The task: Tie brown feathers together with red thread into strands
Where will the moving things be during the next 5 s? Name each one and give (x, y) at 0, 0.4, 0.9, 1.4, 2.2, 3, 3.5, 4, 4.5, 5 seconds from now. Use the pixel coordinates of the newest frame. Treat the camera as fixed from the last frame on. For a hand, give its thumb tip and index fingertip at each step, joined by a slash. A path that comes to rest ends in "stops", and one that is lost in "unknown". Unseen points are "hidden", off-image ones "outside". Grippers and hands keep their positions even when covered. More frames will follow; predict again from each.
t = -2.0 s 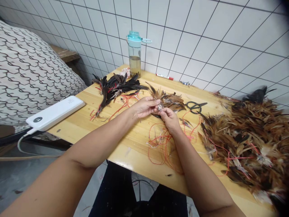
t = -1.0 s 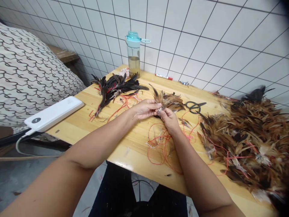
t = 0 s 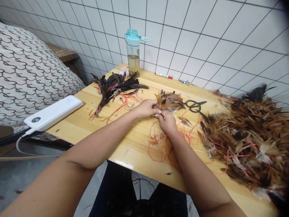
small bunch of brown feathers: (160, 104) (159, 99) (160, 102) (160, 101) (169, 100) (172, 99) (173, 99) (173, 99) (165, 99) (173, 99)
single dark feather: hidden (156, 115) (156, 115) (156, 115) (156, 115) (156, 115) (156, 115) (158, 85) (164, 92) hidden
left hand: (161, 113)/(158, 112) (162, 108)/(158, 108) (162, 111)/(160, 110) (164, 111)/(159, 109) (158, 102)/(158, 102) (152, 104)/(154, 106) (148, 112)/(150, 113) (154, 97)/(151, 97) (164, 107)/(160, 107) (156, 102)/(156, 102)
right hand: (156, 114)/(156, 116) (161, 109)/(159, 108) (158, 112)/(157, 114) (160, 111)/(159, 117) (166, 107)/(167, 113) (167, 106)/(168, 111) (169, 104)/(170, 111) (168, 105)/(168, 110) (160, 108)/(161, 114) (168, 104)/(167, 109)

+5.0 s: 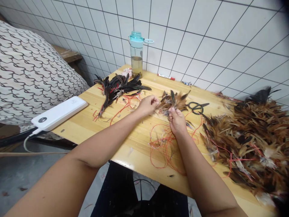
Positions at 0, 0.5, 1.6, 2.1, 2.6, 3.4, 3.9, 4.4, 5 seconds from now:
small bunch of brown feathers: (176, 101) (176, 101) (171, 104) (170, 104) (171, 105) (170, 102) stops
left hand: (159, 103)/(159, 104) (163, 109)/(162, 109) (169, 110)/(163, 108) (165, 111)/(164, 113) (167, 111)/(163, 114) (170, 109)/(165, 110) (171, 111)/(166, 111) (152, 98)/(153, 96) (154, 110)/(155, 111)
right hand: (171, 106)/(170, 111) (172, 106)/(171, 111) (164, 112)/(164, 117) (164, 113)/(163, 117) (164, 114)/(162, 116) (165, 111)/(165, 115) (166, 111)/(166, 117) (168, 109)/(169, 115) (169, 108)/(169, 115)

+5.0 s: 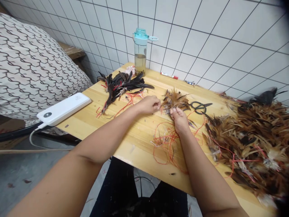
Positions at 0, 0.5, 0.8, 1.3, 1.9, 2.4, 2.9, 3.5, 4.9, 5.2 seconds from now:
small bunch of brown feathers: (174, 101) (174, 101) (174, 101) (176, 100) (176, 101) (173, 100) (174, 101) (174, 101) (170, 101) (168, 103)
short piece of red thread: hidden hidden hidden hidden (149, 103) (148, 102) (148, 101) (137, 91) (166, 110) (166, 113)
left hand: (157, 108)/(158, 109) (162, 107)/(161, 107) (167, 108)/(166, 110) (160, 100)/(157, 100) (147, 98)/(148, 97) (148, 93)/(149, 94) (148, 97)/(148, 95) (141, 77)/(139, 80) (163, 107)/(164, 108) (164, 109)/(164, 110)

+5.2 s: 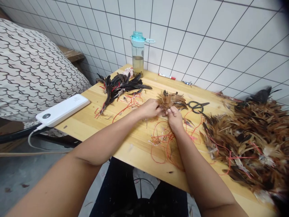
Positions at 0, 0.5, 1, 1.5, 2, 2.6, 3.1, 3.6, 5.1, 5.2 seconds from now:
small bunch of brown feathers: (165, 102) (168, 110) (159, 109) (171, 103) (166, 111) (173, 101) stops
short piece of red thread: (163, 113) (163, 111) (162, 110) hidden hidden (171, 109) (170, 111) (169, 111) (172, 105) (172, 105)
left hand: (162, 108)/(162, 110) (168, 112)/(168, 115) (162, 108)/(161, 109) (169, 114)/(167, 116) (167, 108)/(166, 111) (166, 111)/(165, 113) (172, 111)/(170, 113) (169, 109)/(170, 109) (169, 108)/(169, 108) (168, 107)/(169, 106)
right hand: (168, 109)/(167, 115) (170, 113)/(166, 113) (164, 113)/(161, 118) (173, 110)/(169, 113) (167, 115)/(164, 113) (171, 107)/(171, 113) (166, 113)/(167, 112) (167, 112)/(169, 112) (165, 112)/(167, 111) (165, 111)/(167, 110)

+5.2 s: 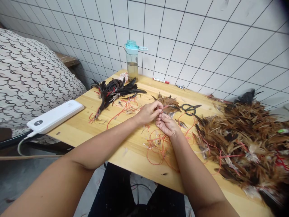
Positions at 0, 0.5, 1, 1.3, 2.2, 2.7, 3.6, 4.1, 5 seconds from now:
small bunch of brown feathers: (165, 105) (163, 105) (162, 105) (157, 106) (160, 113) (158, 114) (157, 110) (159, 110) (160, 109)
short piece of red thread: (164, 108) (162, 112) (161, 112) (158, 113) (160, 116) (159, 115) (156, 113) (157, 114) hidden
left hand: (161, 111)/(162, 109) (161, 113)/(161, 113) (160, 112)/(161, 111) (157, 111)/(158, 109) (158, 114)/(161, 114) (157, 114)/(158, 114) (152, 111)/(153, 112) (153, 112)/(157, 114) (160, 112)/(157, 116)
right hand: (158, 114)/(161, 113) (158, 115)/(160, 113) (159, 113)/(162, 113) (160, 112)/(163, 112) (161, 114)/(158, 114) (160, 115)/(159, 116) (161, 115)/(160, 116) (159, 114)/(158, 120) (159, 114)/(159, 120)

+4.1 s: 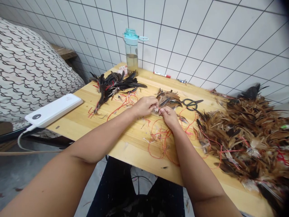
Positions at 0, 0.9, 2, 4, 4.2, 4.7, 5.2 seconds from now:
small bunch of brown feathers: (160, 105) (161, 104) (163, 100) (277, 125) (251, 133) (232, 137) hidden
left hand: (154, 106)/(157, 108) (161, 107)/(158, 111) (163, 107)/(159, 107) (176, 148)/(182, 146) (175, 148)/(182, 145) (167, 111)/(170, 111) (157, 104)/(157, 104)
right hand: (160, 109)/(159, 115) (160, 109)/(160, 115) (158, 110)/(157, 112) (267, 134)/(264, 140) (247, 144)/(251, 154) (231, 139)/(234, 143) (177, 113)/(174, 114)

